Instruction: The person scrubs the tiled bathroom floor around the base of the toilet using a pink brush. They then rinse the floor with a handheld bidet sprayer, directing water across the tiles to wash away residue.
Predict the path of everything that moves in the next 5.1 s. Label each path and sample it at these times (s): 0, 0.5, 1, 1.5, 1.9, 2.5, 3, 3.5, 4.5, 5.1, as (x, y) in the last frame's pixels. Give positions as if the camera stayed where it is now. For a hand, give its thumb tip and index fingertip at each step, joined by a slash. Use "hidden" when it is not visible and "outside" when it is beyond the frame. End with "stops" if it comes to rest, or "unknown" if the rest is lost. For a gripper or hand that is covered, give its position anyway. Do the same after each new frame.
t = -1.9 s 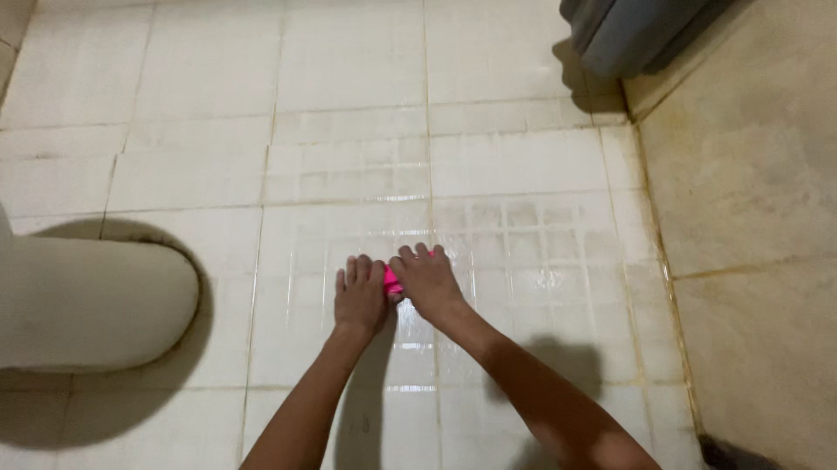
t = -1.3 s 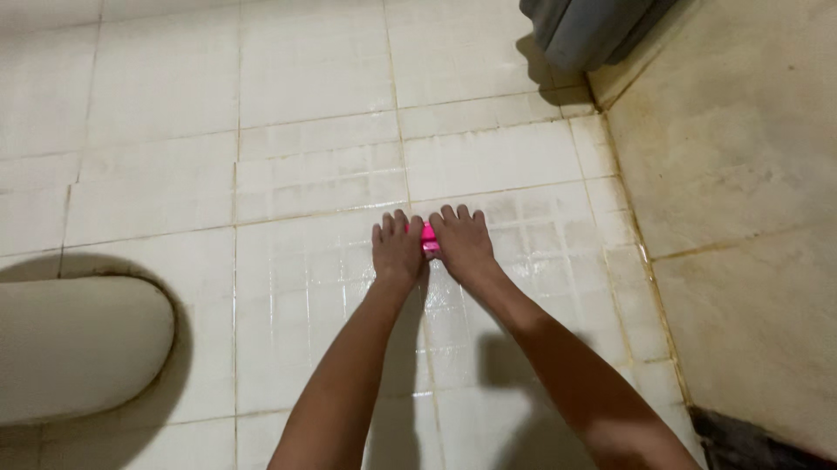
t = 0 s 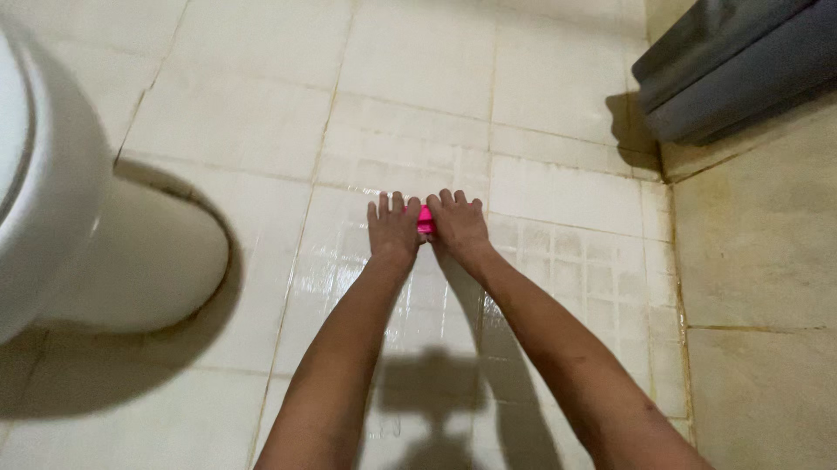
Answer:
pink scrub brush: (426, 219) (409, 381) (391, 284) (393, 294) (379, 337) (360, 254) (384, 355) (440, 323) (473, 365) (465, 248)
left hand: (423, 241)/(412, 206) (413, 398)/(395, 354) (395, 302)/(383, 251) (390, 311)/(382, 257) (385, 352)/(363, 304) (364, 271)/(347, 236) (388, 374)/(377, 323) (441, 337)/(432, 287) (473, 379)/(471, 332) (466, 261)/(460, 217)
right hand: (430, 239)/(434, 209) (408, 406)/(423, 366) (389, 305)/(394, 252) (396, 320)/(397, 261) (392, 347)/(376, 303) (373, 271)/(371, 242) (397, 375)/(396, 339) (451, 337)/(450, 306) (482, 384)/(482, 344) (474, 264)/(471, 229)

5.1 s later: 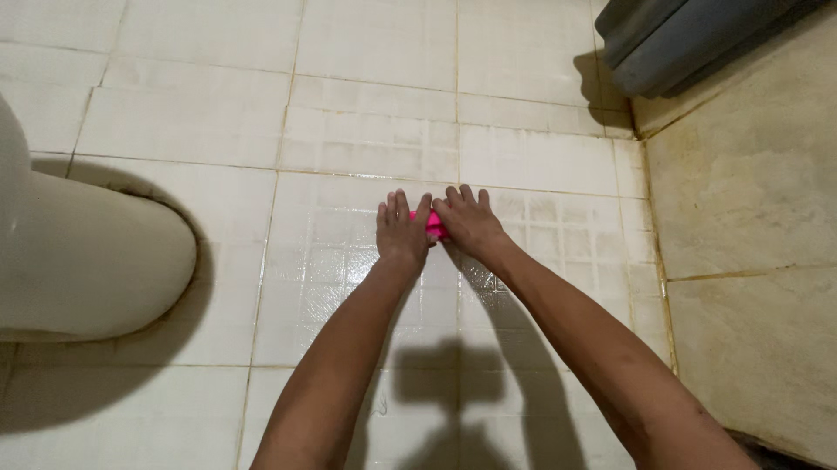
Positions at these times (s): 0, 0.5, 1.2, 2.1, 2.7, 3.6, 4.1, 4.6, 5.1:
pink scrub brush: (434, 225) (394, 309) (338, 302) (320, 196) (403, 273) (433, 198) (435, 300) (395, 362) (338, 314)
left hand: (436, 237)/(427, 193) (397, 322)/(389, 275) (341, 314)/(329, 267) (318, 206)/(303, 164) (404, 286)/(395, 241) (433, 210)/(425, 167) (435, 313)/(428, 267) (393, 378)/(386, 329) (337, 332)/(327, 286)
right hand: (445, 240)/(439, 204) (404, 324)/(405, 291) (354, 312)/(347, 280) (336, 211)/(326, 177) (416, 291)/(411, 256) (442, 216)/(442, 182) (447, 318)/(447, 285) (404, 379)/(401, 343) (348, 329)/(343, 294)

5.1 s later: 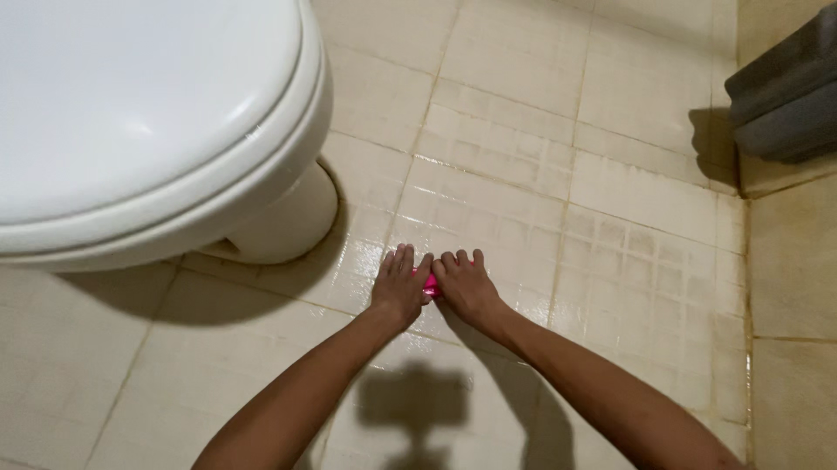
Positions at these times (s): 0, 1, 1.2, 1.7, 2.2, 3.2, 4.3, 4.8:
pink scrub brush: (432, 283) (328, 309) (335, 274) (357, 245) (282, 325) (261, 323) (83, 230) (124, 289)
left hand: (427, 299)/(425, 256) (322, 320)/(322, 280) (325, 275)/(323, 239) (328, 251)/(339, 221) (272, 335)/(261, 300) (261, 334)/(250, 308) (63, 246)/(53, 229) (108, 303)/(90, 274)
right hand: (438, 298)/(440, 266) (326, 321)/(329, 286) (333, 281)/(336, 250) (356, 248)/(360, 223) (292, 326)/(285, 303) (255, 329)/(249, 304) (90, 226)/(80, 208) (127, 288)/(115, 267)

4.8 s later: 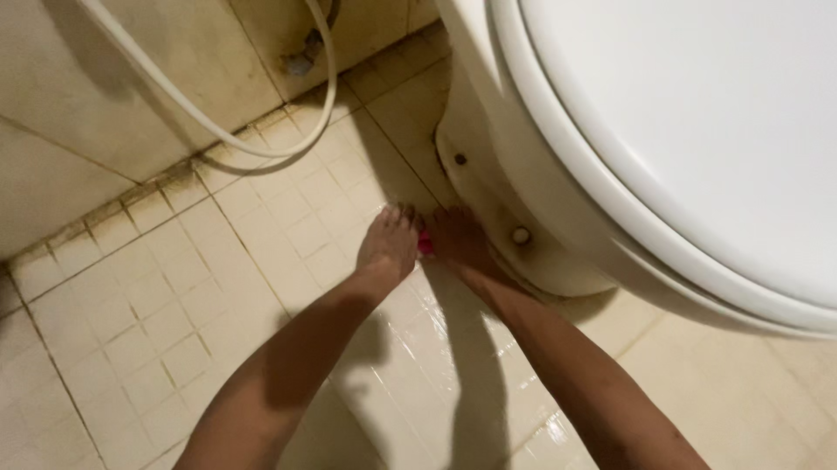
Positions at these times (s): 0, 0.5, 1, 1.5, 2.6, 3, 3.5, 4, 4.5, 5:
pink scrub brush: (426, 244) (445, 279) (393, 171) (393, 209) (536, 359) (514, 391) (547, 408) (592, 405) outside outside
left hand: (414, 249)/(413, 216) (430, 284)/(427, 262) (382, 176)/(377, 153) (388, 218)/(395, 176) (522, 368)/(539, 337) (507, 403)/(524, 363) (535, 420)/(555, 379) (580, 417)/(605, 380) outside outside
right hand: (427, 244)/(431, 223) (452, 279)/(455, 259) (402, 167)/(404, 150) (404, 204)/(408, 188) (543, 366)/(555, 344) (514, 400)/(532, 373) (553, 416)/(565, 395) (596, 414)/(611, 395) outside outside

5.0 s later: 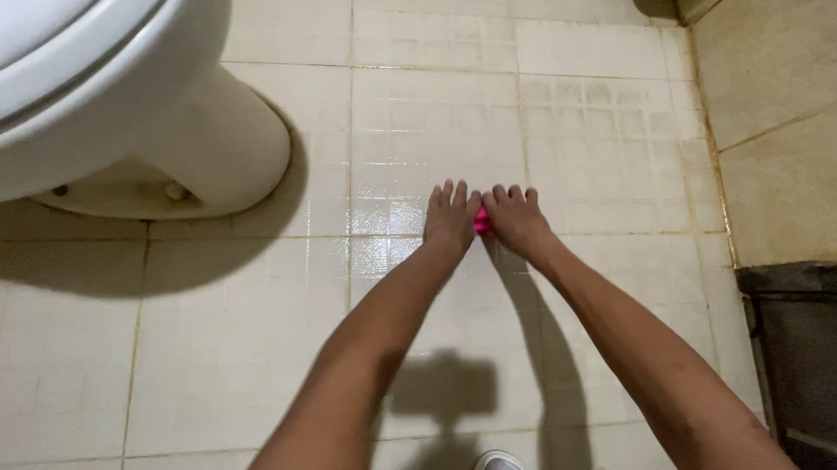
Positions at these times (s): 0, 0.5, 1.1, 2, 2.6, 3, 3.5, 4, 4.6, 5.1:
pink scrub brush: (483, 219) (510, 276) (556, 253) (571, 274) (622, 231) (650, 218) (685, 269) (708, 234) (686, 175) (594, 237)
left hand: (472, 221)/(479, 186) (501, 280)/(507, 243) (543, 266)/(551, 226) (554, 287)/(572, 247) (607, 239)/(621, 202) (632, 228)/(644, 193) (665, 278)/(675, 244) (686, 247)/(695, 214) (670, 185)/(684, 153) (577, 250)/(582, 210)
right hand: (488, 226)/(490, 199) (512, 284)/(519, 254) (558, 264)/(565, 233) (576, 296)/(586, 259) (630, 244)/(638, 214) (664, 233)/(673, 205) (692, 280)/(703, 254) (716, 246)/(729, 221) (702, 179)/(704, 165) (610, 245)/(609, 222)

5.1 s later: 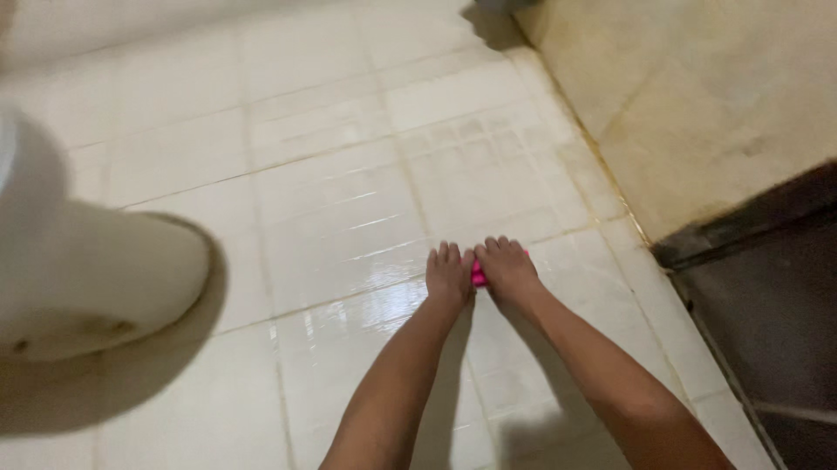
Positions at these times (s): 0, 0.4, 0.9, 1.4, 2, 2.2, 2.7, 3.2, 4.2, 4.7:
pink scrub brush: (480, 273) (398, 370) (300, 358) (270, 336) outside hidden hidden hidden hidden outside
left hand: (473, 288)/(468, 249) (393, 393)/(384, 344) (292, 381)/(284, 339) (259, 349)/(254, 312) outside unknown
right hand: (490, 277)/(482, 257) (405, 375)/(402, 348) (325, 373)/(302, 341) (299, 352)/(272, 318) outside unknown

